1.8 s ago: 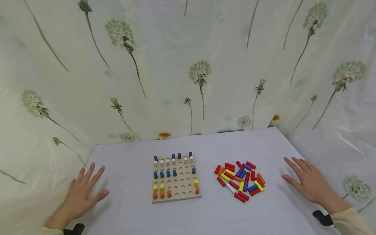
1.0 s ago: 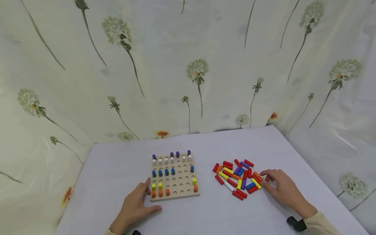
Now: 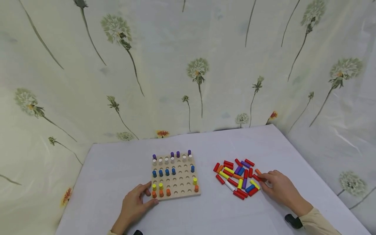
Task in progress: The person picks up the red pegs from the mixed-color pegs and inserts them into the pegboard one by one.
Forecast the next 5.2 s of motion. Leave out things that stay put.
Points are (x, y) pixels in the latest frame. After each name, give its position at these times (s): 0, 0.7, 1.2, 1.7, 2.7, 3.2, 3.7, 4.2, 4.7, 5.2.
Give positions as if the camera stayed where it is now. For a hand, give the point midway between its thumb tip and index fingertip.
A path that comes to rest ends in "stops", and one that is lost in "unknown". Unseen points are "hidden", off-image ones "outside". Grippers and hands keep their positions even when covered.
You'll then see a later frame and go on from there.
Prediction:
red peg: (257, 178) (253, 168) (226, 158) (197, 159) (157, 176) (156, 179) stops
right hand: (263, 179) (261, 165) (235, 156) (205, 155) (166, 171) (165, 173) (163, 174) (161, 176) (161, 176) (174, 164)

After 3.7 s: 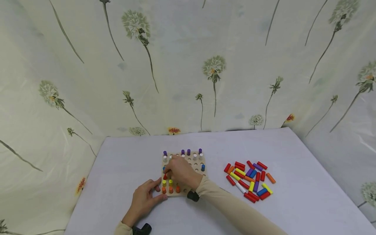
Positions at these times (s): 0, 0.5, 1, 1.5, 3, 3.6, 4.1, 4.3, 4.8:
red peg: (227, 168) (227, 168) (227, 168) (227, 168) (227, 168) (227, 166) (224, 166) (223, 164) (207, 157)
right hand: (174, 171) (172, 173) (172, 173) (185, 162) (232, 167) (232, 166) (231, 162) (229, 159) (215, 154)

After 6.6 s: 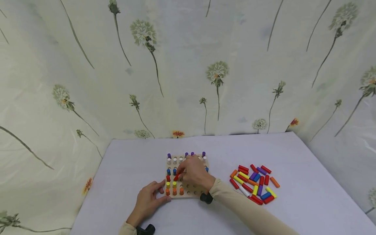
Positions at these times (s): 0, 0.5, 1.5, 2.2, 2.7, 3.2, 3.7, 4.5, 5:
red peg: (234, 183) (234, 183) (234, 183) (234, 183) (234, 183) (234, 183) (234, 182) (235, 182) (224, 174)
right hand: (185, 173) (184, 173) (181, 175) (196, 168) (224, 171) (236, 179) (237, 182) (236, 177) (229, 170)

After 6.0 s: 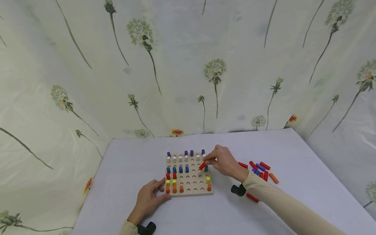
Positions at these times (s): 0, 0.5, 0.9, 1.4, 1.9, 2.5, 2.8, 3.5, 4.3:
red peg: (203, 166) (190, 170) (184, 172) (183, 175) stops
right hand: (211, 161) (197, 164) (192, 167) (190, 169) (187, 171) (189, 172) (188, 173) (188, 172) (191, 168)

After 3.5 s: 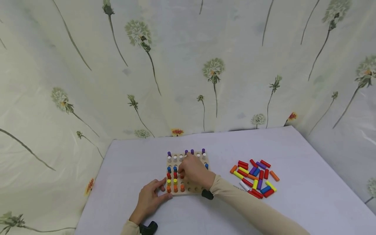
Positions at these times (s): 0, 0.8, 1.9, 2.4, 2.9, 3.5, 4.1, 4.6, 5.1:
red peg: (243, 163) (243, 163) (243, 163) (243, 163) (242, 161) (233, 153) (213, 159) (201, 168) (192, 172)
right hand: (188, 172) (192, 167) (243, 157) (244, 161) (245, 160) (239, 150) (221, 156) (210, 163) (200, 168)

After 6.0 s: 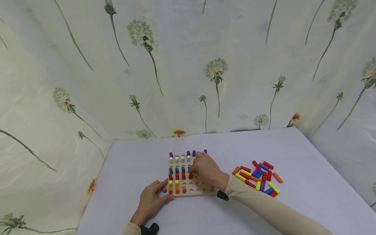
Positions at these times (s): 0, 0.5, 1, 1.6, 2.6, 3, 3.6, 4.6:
red peg: (256, 164) (256, 164) (256, 164) (256, 164) (256, 164) (255, 164) (252, 161) (244, 152)
right hand: (197, 171) (195, 172) (195, 173) (209, 164) (257, 158) (259, 162) (255, 163) (248, 148)

